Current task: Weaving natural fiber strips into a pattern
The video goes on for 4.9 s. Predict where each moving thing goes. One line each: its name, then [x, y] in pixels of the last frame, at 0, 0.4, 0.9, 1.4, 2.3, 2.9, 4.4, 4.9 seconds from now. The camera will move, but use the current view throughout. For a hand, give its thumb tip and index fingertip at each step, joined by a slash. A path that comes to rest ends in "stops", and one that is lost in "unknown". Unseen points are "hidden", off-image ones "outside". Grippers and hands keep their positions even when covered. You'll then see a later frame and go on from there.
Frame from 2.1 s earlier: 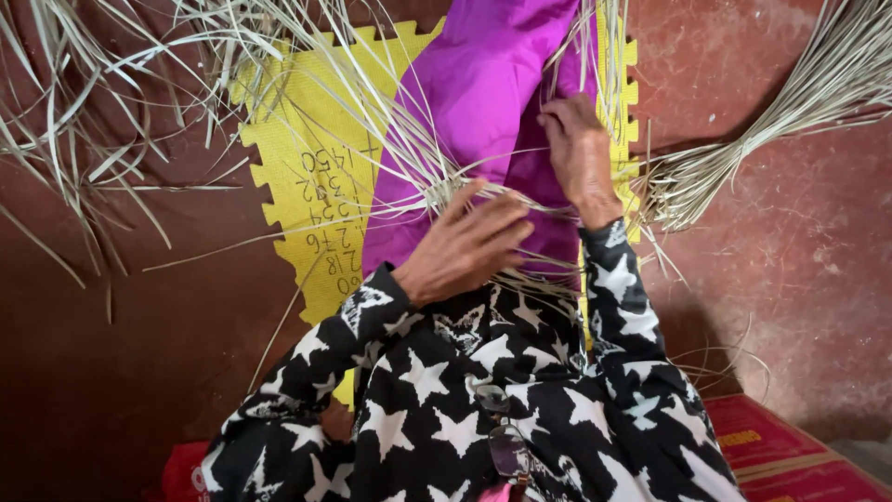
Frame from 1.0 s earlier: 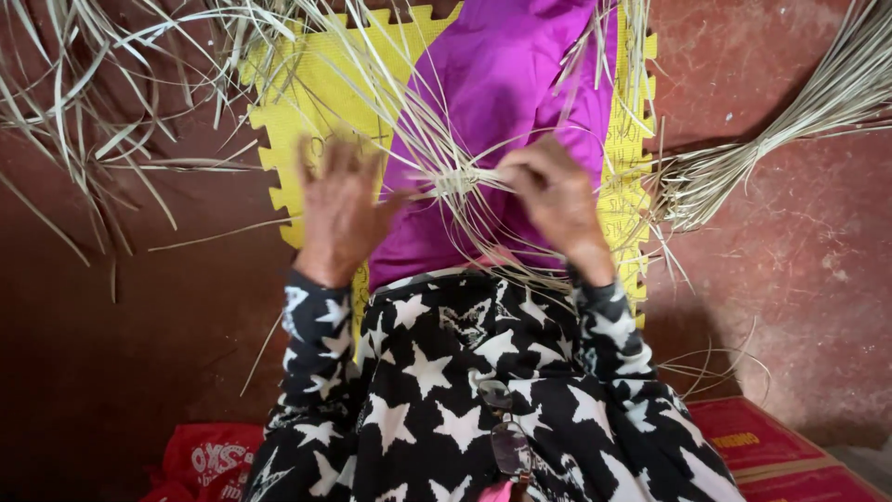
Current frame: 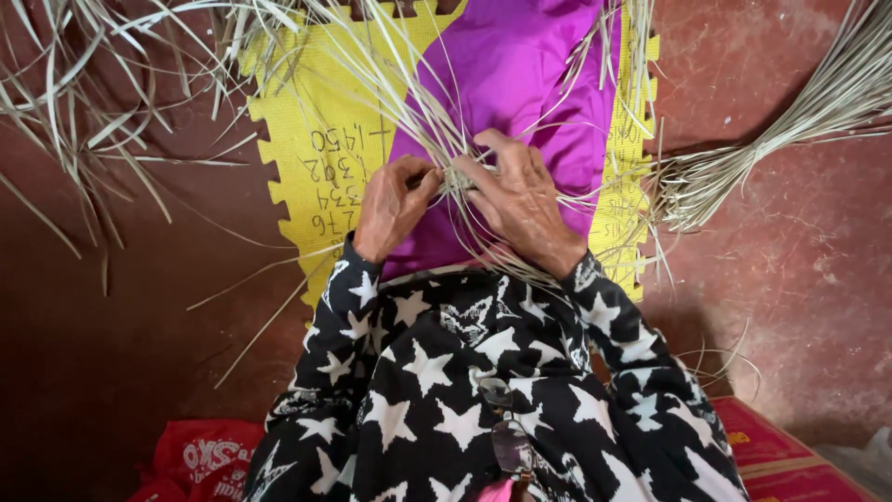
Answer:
right hand: [468, 183]/[457, 156] [464, 185]/[458, 153] [456, 194]/[444, 183] [462, 168]/[450, 158] [453, 175]/[447, 153] [459, 182]/[449, 176] [477, 200]/[468, 187] [476, 170]/[468, 160]

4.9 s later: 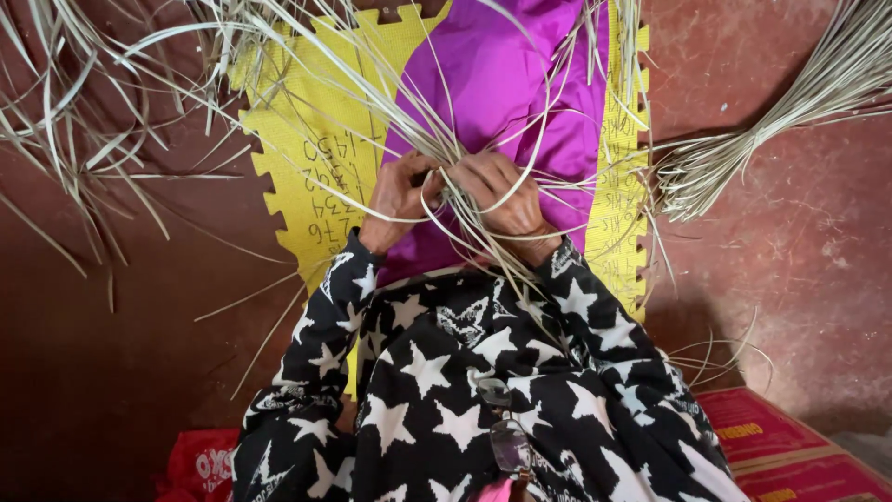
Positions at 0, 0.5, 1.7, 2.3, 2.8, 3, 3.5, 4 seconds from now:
woven fiber piece with long loose strands: [449, 177] [454, 173] [468, 174] [466, 170] [461, 147] [461, 142] [471, 149] [469, 154]
left hand: [446, 175]/[448, 176] [451, 185]/[452, 177] [462, 168]/[453, 176] [469, 165]/[450, 166] [463, 157]/[457, 142] [468, 154]/[460, 132] [431, 52]/[425, 65] [404, 58]/[382, 76]
right hand: [462, 173]/[454, 163] [456, 177]/[450, 167] [476, 163]/[476, 157] [461, 225]/[460, 214] [442, 194]/[463, 150] [465, 165]/[467, 169] [559, 248]/[463, 180] [523, 187]/[478, 167]

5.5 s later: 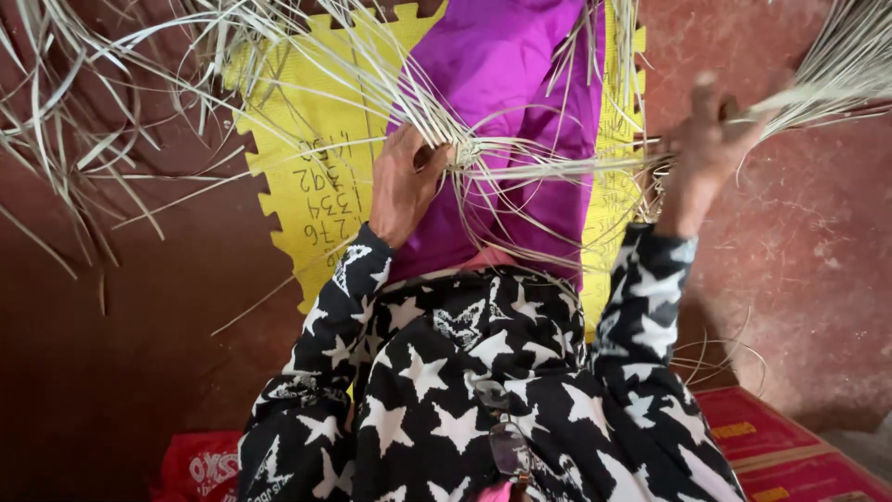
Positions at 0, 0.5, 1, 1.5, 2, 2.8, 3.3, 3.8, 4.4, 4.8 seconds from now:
single pale fiber strip: hidden [595, 48] [596, 51] [535, 95] [498, 125] hidden hidden hidden hidden hidden
left hand: [452, 146]/[434, 155] [448, 146]/[413, 130] [416, 136]/[395, 123] [486, 160]/[487, 114] [329, 118]/[318, 132] [426, 155]/[431, 154] [429, 163]/[422, 161] [435, 148]/[431, 163] stops
right hand: [705, 82]/[785, 65] [601, 79]/[603, 79] [614, 70]/[608, 73] [488, 169]/[487, 149] [521, 122]/[516, 126] [453, 138]/[458, 136] [451, 138]/[456, 136] [461, 153]/[463, 112] [456, 148]/[470, 103] [454, 165]/[462, 110]

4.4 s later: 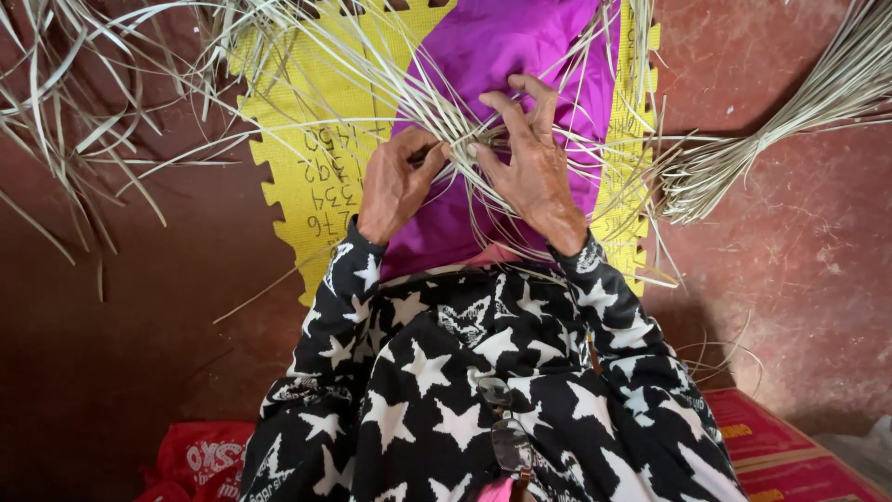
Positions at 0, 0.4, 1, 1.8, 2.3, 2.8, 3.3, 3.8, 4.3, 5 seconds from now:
woven fiber piece with long loose strands: [467, 146] [468, 146] [469, 149] [450, 144] [456, 148] [457, 150] [461, 151] [457, 160] [462, 164] [468, 168]
left hand: [450, 146]/[445, 162] [449, 147]/[446, 163] [447, 151]/[449, 158] [443, 153]/[451, 161] [444, 160]/[447, 162] [446, 157]/[451, 158] [446, 159]/[455, 157] [463, 159]/[464, 151] [464, 166]/[467, 161] [472, 160]/[462, 150]
right hand: [466, 144]/[482, 99] [463, 162]/[473, 105] [506, 180]/[510, 125] [453, 145]/[455, 142] [459, 150]/[461, 145] [471, 152]/[456, 142] [470, 147]/[463, 137] [480, 164]/[466, 158] [474, 150]/[468, 130] [473, 140]/[464, 135]

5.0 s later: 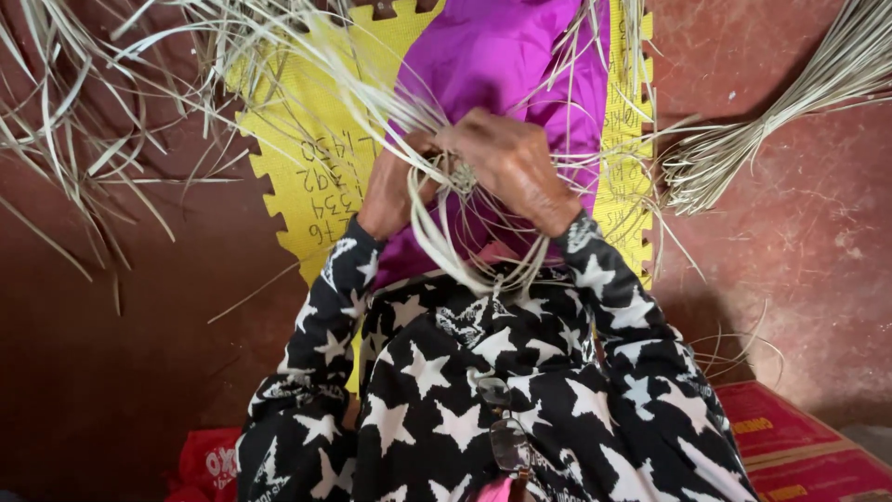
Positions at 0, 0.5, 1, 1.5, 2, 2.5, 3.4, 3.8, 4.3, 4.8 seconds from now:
woven fiber piece with long loose strands: [454, 169] [465, 167] [467, 166] [468, 143] [465, 147] [467, 152] [473, 140] [475, 145] [474, 145] [465, 146]
left hand: [458, 161]/[449, 151] [461, 147]/[450, 155] [463, 150]/[453, 148] [472, 139]/[458, 138] [388, 76]/[412, 74] [322, 28]/[297, 14] [472, 147]/[434, 153] [472, 150]/[433, 144] [471, 150]/[428, 138] [460, 148]/[415, 134]
right hand: [456, 141]/[447, 137] [495, 137]/[488, 142] [455, 221]/[461, 219] [431, 212]/[455, 156] [443, 196]/[459, 189] [460, 179]/[458, 182] [751, 55]/outside [655, 46]/[640, 29] [583, 75]/[589, 78] [572, 17]/[580, 6]

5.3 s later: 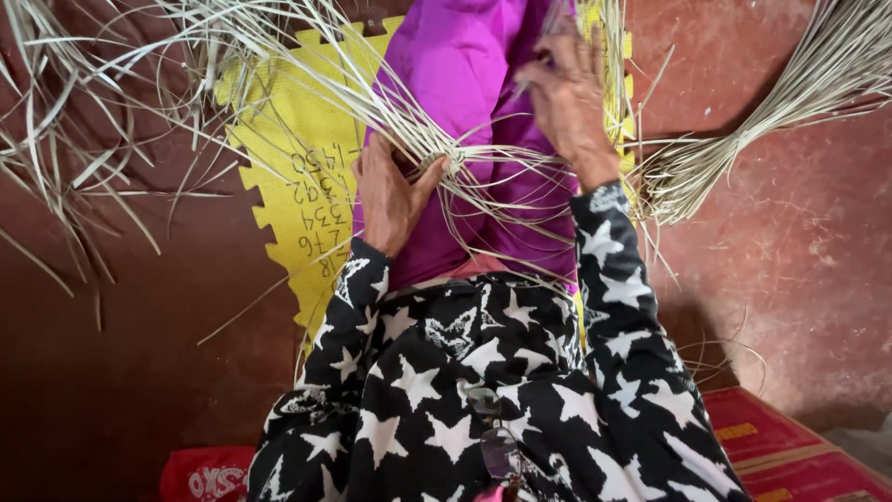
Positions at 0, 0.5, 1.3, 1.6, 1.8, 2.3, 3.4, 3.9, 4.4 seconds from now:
woven fiber piece with long loose strands: [450, 159] [455, 158] [452, 123] [442, 119] [443, 112] [448, 122] [444, 122] [441, 123] [438, 128]
single pale fiber strip: hidden hidden [561, 66] [534, 91] [486, 31] [493, 90] hidden hidden hidden
left hand: [448, 160]/[402, 146] [450, 163]/[406, 150] [434, 116]/[419, 126] [392, 95]/[386, 70] [459, 118]/[462, 72] [279, 131]/[280, 125] [426, 116]/[421, 124] [418, 120]/[417, 132] [415, 121]/[417, 128]
right hand: [529, 85]/[520, 85] [570, 87]/[563, 70] [589, 50]/[582, 58] [552, 49]/[537, 51] [478, 95]/[465, 91] [517, 111]/[516, 94] [454, 100]/[452, 105] [580, 24]/[578, 31] [453, 109]/[464, 87]

